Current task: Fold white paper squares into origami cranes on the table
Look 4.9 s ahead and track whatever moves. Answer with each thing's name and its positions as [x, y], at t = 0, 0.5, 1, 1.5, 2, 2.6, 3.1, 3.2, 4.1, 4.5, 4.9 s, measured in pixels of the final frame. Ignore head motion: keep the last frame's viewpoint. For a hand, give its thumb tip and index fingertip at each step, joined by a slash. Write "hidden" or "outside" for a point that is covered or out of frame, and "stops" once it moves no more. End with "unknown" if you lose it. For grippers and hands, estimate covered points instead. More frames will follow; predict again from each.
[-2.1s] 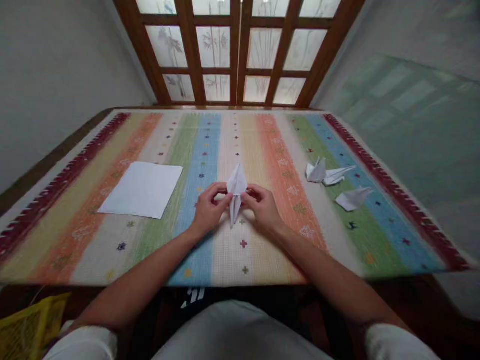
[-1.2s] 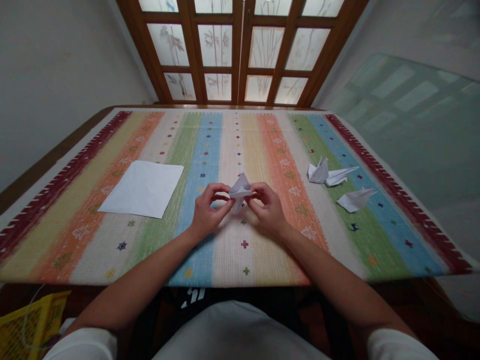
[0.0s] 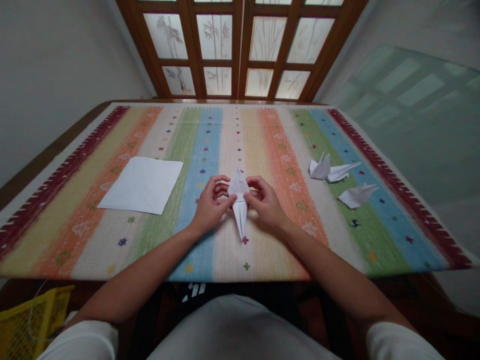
left hand: [239, 197]/[229, 182] [237, 193]/[226, 183] [236, 194]/[224, 185] [235, 194]/[224, 182] [236, 194]/[233, 192] [235, 194]/[235, 192] [237, 192]/[234, 193] [237, 193]/[235, 193] [235, 194]/[226, 183] [234, 193]/[226, 181] [233, 192]/[232, 182]
right hand: [242, 194]/[244, 186] [242, 192]/[248, 183] [241, 194]/[245, 185] [241, 194]/[244, 184] [240, 196]/[249, 189] [240, 195]/[242, 199] [236, 200]/[243, 199] [235, 201]/[241, 199] [242, 192]/[247, 188] stops

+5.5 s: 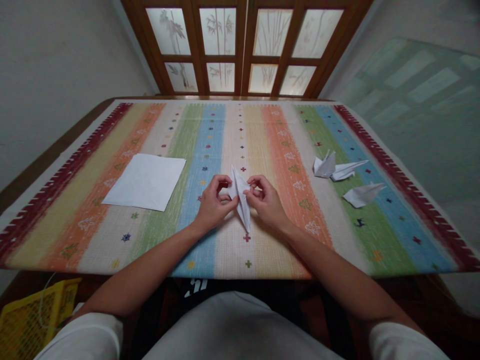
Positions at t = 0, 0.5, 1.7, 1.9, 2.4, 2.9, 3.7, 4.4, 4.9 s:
left hand: [240, 198]/[232, 185] [235, 196]/[234, 192] [239, 193]/[228, 185] [238, 191]/[230, 196] [236, 191]/[233, 186] [235, 194]/[231, 187] [233, 200]/[233, 200] [230, 202]/[233, 203] [229, 202]/[233, 203]
right hand: [243, 191]/[247, 187] [243, 194]/[243, 197] [244, 191]/[250, 186] [240, 193]/[244, 194] [240, 192]/[242, 188] [242, 193]/[245, 190] [242, 199]/[242, 199] stops

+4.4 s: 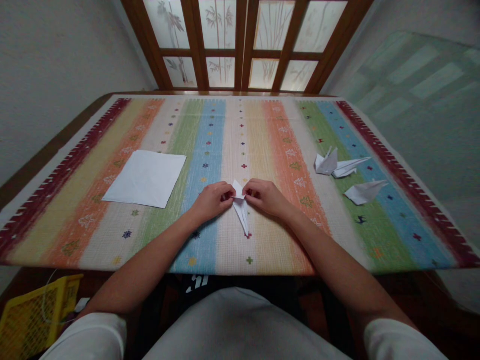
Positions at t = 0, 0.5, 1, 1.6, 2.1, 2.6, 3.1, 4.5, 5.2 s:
partly folded white paper crane: [239, 202] [239, 202] [240, 202] [240, 201] [240, 202] [240, 201] [241, 194] [238, 193] [238, 189]
left hand: [230, 199]/[234, 200] [229, 199]/[234, 200] [229, 199]/[234, 200] [229, 200]/[234, 200] [233, 203]/[235, 201] [235, 198]/[238, 198] [238, 190]/[228, 184] [237, 189]/[237, 188] [236, 187]/[235, 186]
right hand: [247, 197]/[244, 199] [247, 197]/[244, 199] [247, 196]/[244, 200] [248, 197]/[243, 200] [245, 198]/[239, 195] [244, 199]/[244, 193] [246, 196]/[246, 176] [241, 191]/[246, 186] [240, 190]/[245, 191]

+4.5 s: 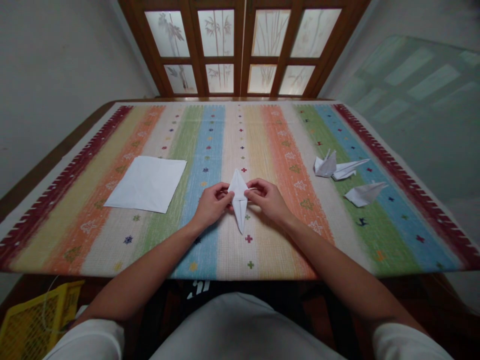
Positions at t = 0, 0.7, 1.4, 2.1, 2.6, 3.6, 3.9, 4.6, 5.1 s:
left hand: [237, 193]/[237, 192] [236, 191]/[235, 189] [240, 193]/[237, 190] [239, 193]/[234, 192] [235, 198]/[237, 193] [228, 194]/[232, 181] [229, 190]/[232, 190] [247, 206]/[242, 192] [242, 197]/[239, 190]
right hand: [242, 194]/[246, 190] [241, 194]/[245, 195] [242, 192]/[246, 189] [241, 195]/[250, 189] [241, 192]/[250, 192] [248, 191]/[250, 183] [247, 190]/[255, 184] [241, 200]/[243, 184] [242, 200]/[246, 189]

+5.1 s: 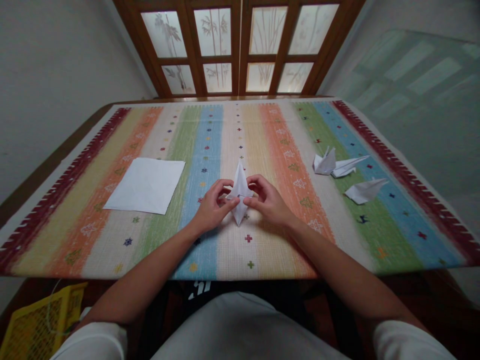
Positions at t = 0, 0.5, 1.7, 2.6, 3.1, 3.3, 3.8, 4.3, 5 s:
partly folded white paper crane: [240, 192] [239, 196] [235, 206] [239, 204] [239, 203] [239, 203] [237, 201] [237, 202] [239, 195]
left hand: [240, 197]/[238, 190] [237, 196]/[237, 193] [230, 212]/[232, 211] [236, 222]/[236, 217] [236, 217]/[235, 219] [235, 216]/[235, 218] [233, 219]/[232, 221] [230, 218]/[229, 222] [230, 204]/[232, 208]
right hand: [241, 200]/[244, 189] [242, 198]/[244, 193] [247, 215]/[242, 215] [247, 216]/[241, 214] [246, 210]/[243, 214] [247, 208]/[242, 212] [243, 208]/[238, 208] [243, 209]/[241, 213] [248, 204]/[246, 203]

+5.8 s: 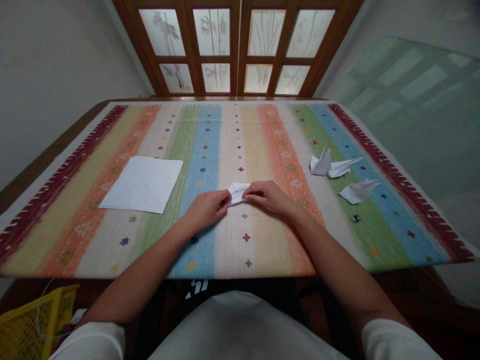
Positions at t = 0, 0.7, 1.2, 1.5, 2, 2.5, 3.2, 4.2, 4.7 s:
left hand: [226, 204]/[228, 207] [225, 203]/[226, 207] [222, 206]/[224, 206] [221, 205]/[222, 205] [218, 206]/[219, 204] [218, 204]/[221, 202] [230, 202]/[233, 203] [228, 200]/[230, 202] [221, 202]/[225, 204]
right hand: [244, 197]/[243, 201] [246, 198]/[242, 204] [242, 198]/[240, 201] [243, 197]/[239, 200] [243, 197]/[242, 197] [242, 200]/[237, 206] [239, 189]/[235, 190] [242, 199]/[235, 196] [241, 199]/[238, 198]

